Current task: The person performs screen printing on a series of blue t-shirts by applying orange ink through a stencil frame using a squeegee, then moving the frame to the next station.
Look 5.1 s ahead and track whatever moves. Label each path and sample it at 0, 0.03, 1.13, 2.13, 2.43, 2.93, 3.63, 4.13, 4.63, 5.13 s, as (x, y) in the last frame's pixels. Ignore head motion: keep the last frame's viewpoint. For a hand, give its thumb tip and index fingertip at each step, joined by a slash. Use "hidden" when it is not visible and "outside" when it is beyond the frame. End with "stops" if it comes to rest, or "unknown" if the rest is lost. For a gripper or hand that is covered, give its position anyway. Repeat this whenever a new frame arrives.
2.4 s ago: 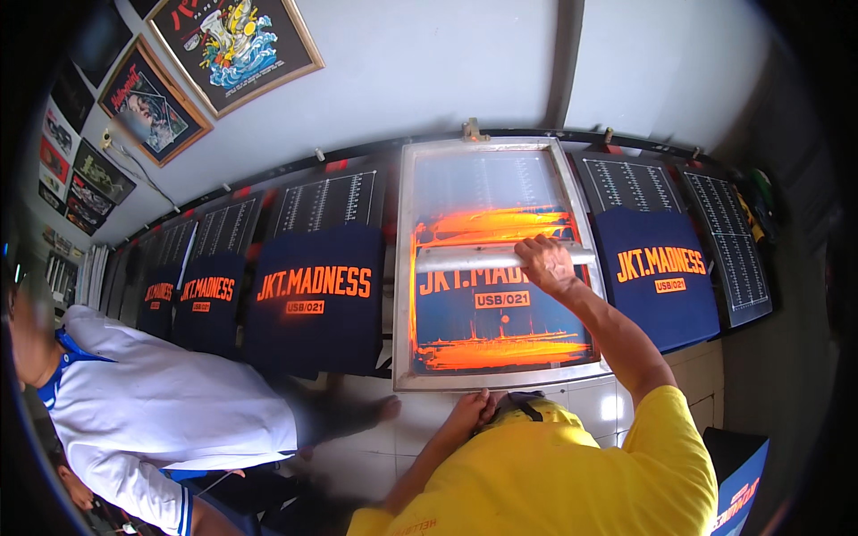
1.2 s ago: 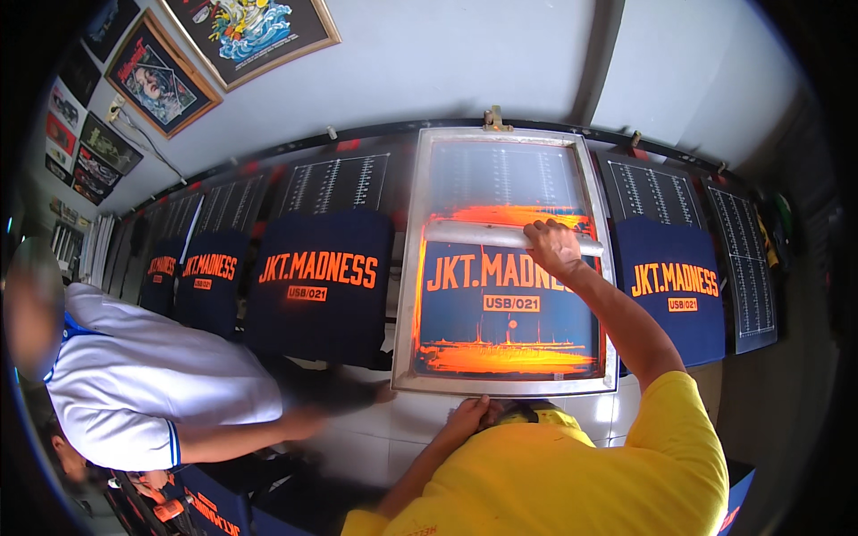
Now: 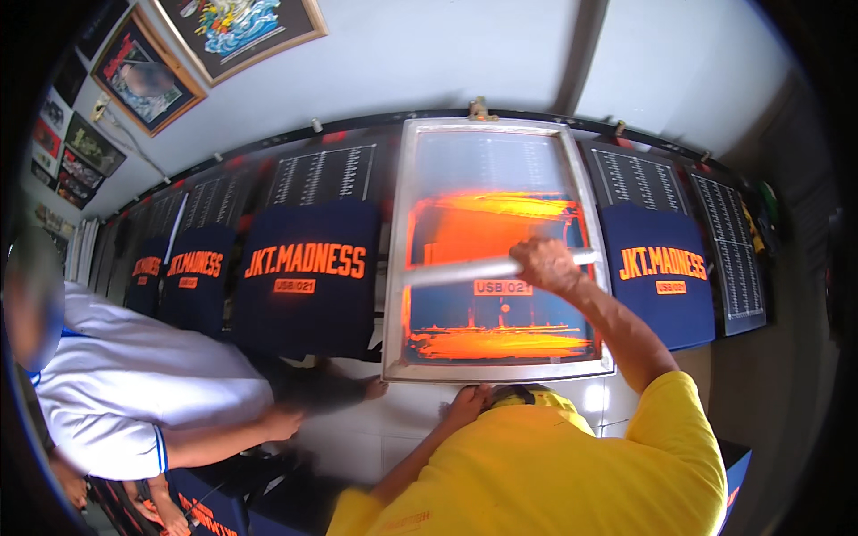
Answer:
aluminium-handled squeegee: (501, 268) (499, 278) (520, 284) (505, 360) (510, 357) (508, 360) (518, 359) (517, 323) (515, 339) (509, 232)
left hand: (487, 383)/(488, 402) (488, 384)/(489, 402) (481, 386)/(480, 404) (482, 399)/(485, 393) (388, 340)/(389, 330) (379, 331)/(374, 324) (434, 384)/(442, 357) (430, 324)/(436, 312) (429, 345)/(440, 330) (433, 243)/(440, 234)
right hand: (519, 266)/(520, 261) (520, 275)/(520, 270) (543, 282)/(542, 275) (526, 381)/(540, 348) (608, 323)/(613, 312) (607, 318)/(606, 312) (583, 383)/(575, 345) (591, 332)/(592, 320) (591, 344)/(591, 334) (580, 233)/(578, 229)

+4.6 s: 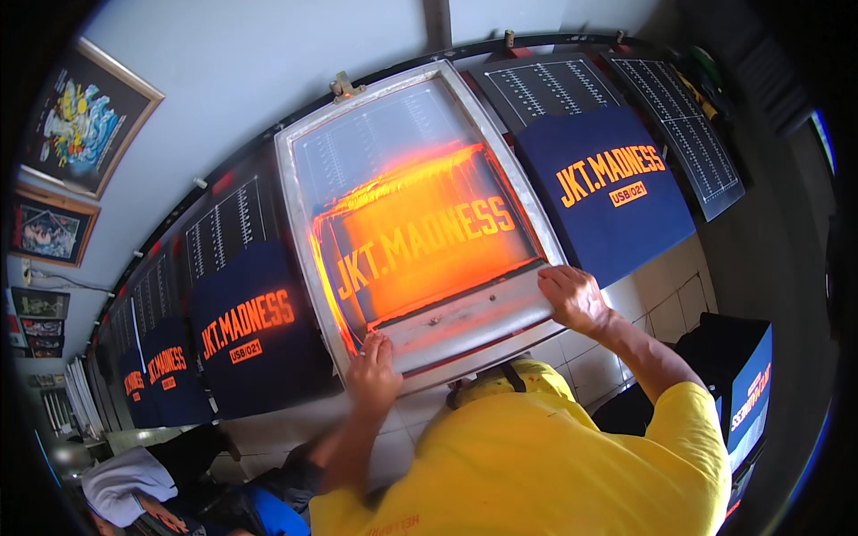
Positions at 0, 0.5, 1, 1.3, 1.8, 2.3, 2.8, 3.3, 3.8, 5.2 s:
aluminium-handled squeegee: (466, 320) (417, 208) (427, 275) (454, 343) (417, 261) (386, 199) (415, 256) (456, 348) (457, 351) (463, 347)
left hand: (383, 360)/(386, 341) (344, 254)/(347, 242) (340, 317)/(342, 303) (373, 380)/(376, 363) (338, 299)/(342, 286) (310, 241)/(316, 232) (317, 296)/(321, 278) (384, 389)/(382, 366) (352, 370)/(334, 352) (336, 346)/(343, 345)
right hand: (553, 294)/(548, 285) (499, 174)/(494, 170) (517, 232)/(511, 228) (547, 311)/(534, 302) (510, 234)/(499, 225) (472, 165)/(466, 159) (524, 206)/(515, 202) (532, 340)/(529, 312) (567, 267)/(572, 250) (569, 237)/(570, 252)

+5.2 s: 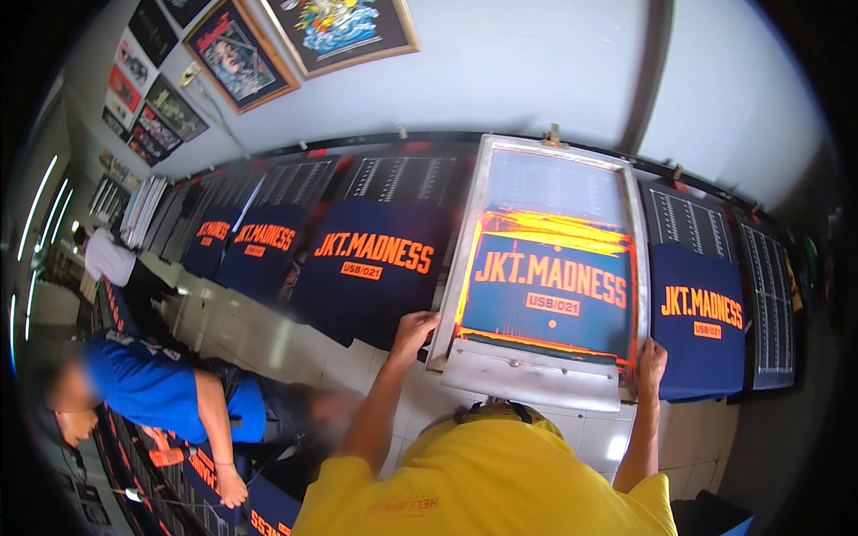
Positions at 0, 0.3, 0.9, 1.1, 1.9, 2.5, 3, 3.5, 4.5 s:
aluminium screen printing frame with orange stencil: (551, 264) (542, 256) (444, 241) (411, 235) (348, 222) (298, 220) (294, 219) stops
aluminium-handled squeegee: (532, 377) (519, 384) (399, 358) (360, 344) (308, 310) (259, 294) (256, 290) (252, 290) (247, 287)
left hand: (439, 315)/(442, 319) (421, 315)/(428, 324) (322, 289)/(330, 296) (296, 284)/(304, 290) (257, 278)/(262, 286) (227, 282)/(231, 287) (224, 280)/(229, 285) (223, 277)/(227, 282) (214, 261)/(219, 263)
right hand: (651, 339)/(644, 353) (650, 338)/(645, 351) (568, 316)/(563, 334) (529, 308)/(526, 324) (445, 256)/(446, 267) (365, 234)/(368, 245) (359, 235)/(370, 236) (354, 237)/(355, 243) (327, 248)/(331, 257)

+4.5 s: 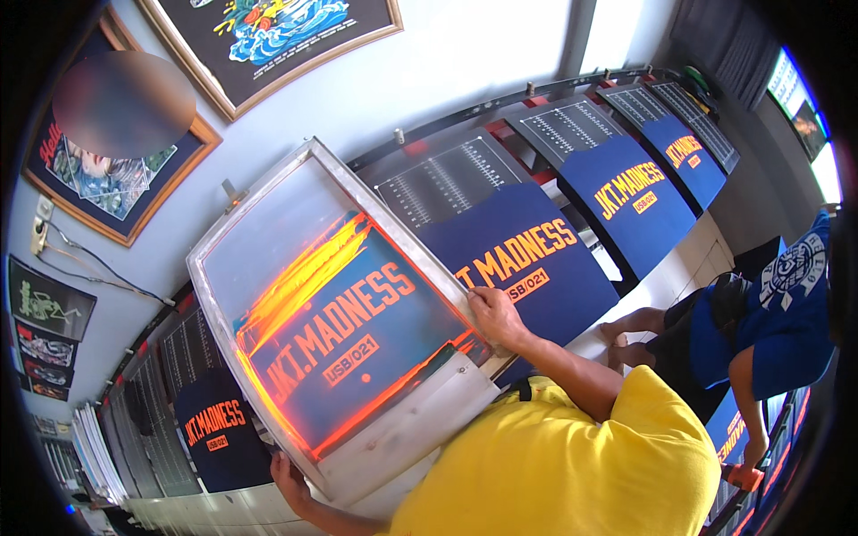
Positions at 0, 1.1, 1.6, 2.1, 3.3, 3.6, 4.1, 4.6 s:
aluminium screen printing frame with orange stencil: (335, 311) (502, 258) (491, 250) (490, 250) (485, 249) (499, 269) (499, 260) (502, 253)
aluminium-handled squeegee: (409, 429) (562, 369) (554, 353) (555, 350) (549, 346) (549, 349) (556, 334) (531, 288)
left hand: (279, 453)/(285, 449) (416, 388)/(429, 402) (419, 377)/(423, 380) (422, 376)/(425, 382) (449, 385)/(444, 393) (480, 423)/(479, 438) (558, 396)/(564, 394) (547, 369)/(564, 369)
right hand: (472, 294)/(472, 303) (621, 260)/(615, 264) (606, 249)/(601, 254) (604, 248)/(601, 254) (609, 231)/(603, 224) (596, 311)/(587, 292) (588, 322)/(574, 310) (556, 278)/(554, 271)

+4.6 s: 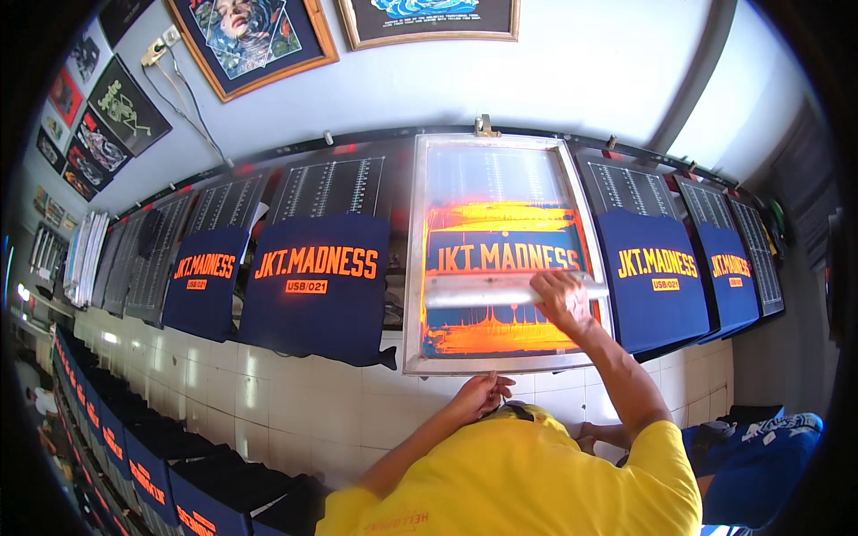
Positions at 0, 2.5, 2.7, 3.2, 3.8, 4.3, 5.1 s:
aluminium-handled squeegee: (513, 289) (523, 230) (520, 222) (524, 288) (522, 342) (519, 361) (514, 361)
left hand: (494, 372)/(509, 382) (500, 377)/(498, 397) (499, 381)/(497, 399) (498, 381)/(498, 399) (496, 374)/(497, 391) (499, 391)/(499, 398) (391, 333)/(387, 327)
right hand: (540, 295)/(539, 286) (541, 235)/(542, 226) (535, 225)/(536, 217) (546, 290)/(550, 283) (549, 352)/(546, 339) (528, 386)/(538, 354) (607, 315)/(605, 310)

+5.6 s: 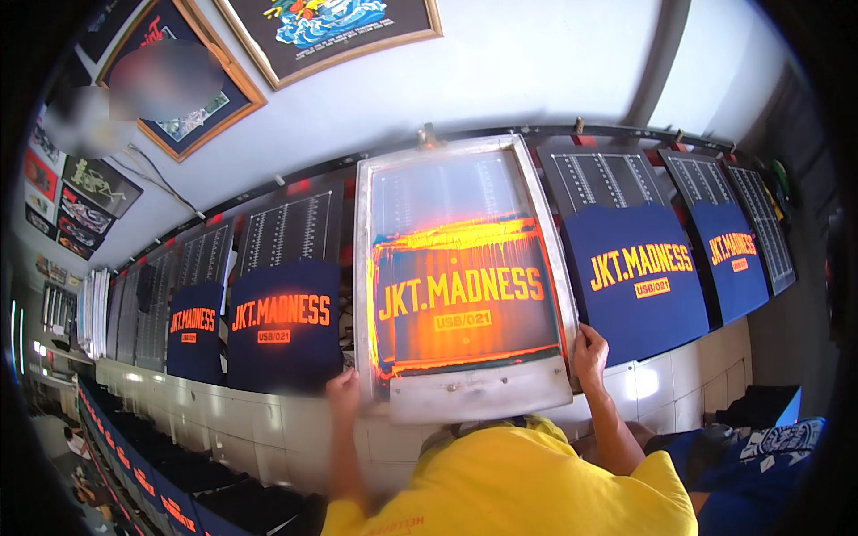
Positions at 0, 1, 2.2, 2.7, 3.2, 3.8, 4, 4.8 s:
aluminium-handled squeegee: (480, 391) (482, 370) (472, 281) (462, 273) (462, 386) (452, 274) (450, 255) (468, 364)
left hand: (354, 373)/(351, 368) (404, 392)/(409, 372) (393, 303)/(401, 290) (380, 289)/(387, 278) (388, 393)/(395, 384) (378, 285)/(385, 274) (374, 269)/(381, 260) (384, 374)/(391, 366)
right hand: (580, 333)/(580, 327) (560, 367)/(559, 355) (546, 270)/(547, 268) (541, 263)/(541, 258) (550, 377)/(545, 368) (531, 265)/(529, 260) (526, 246)/(526, 241) (558, 352)/(553, 349)

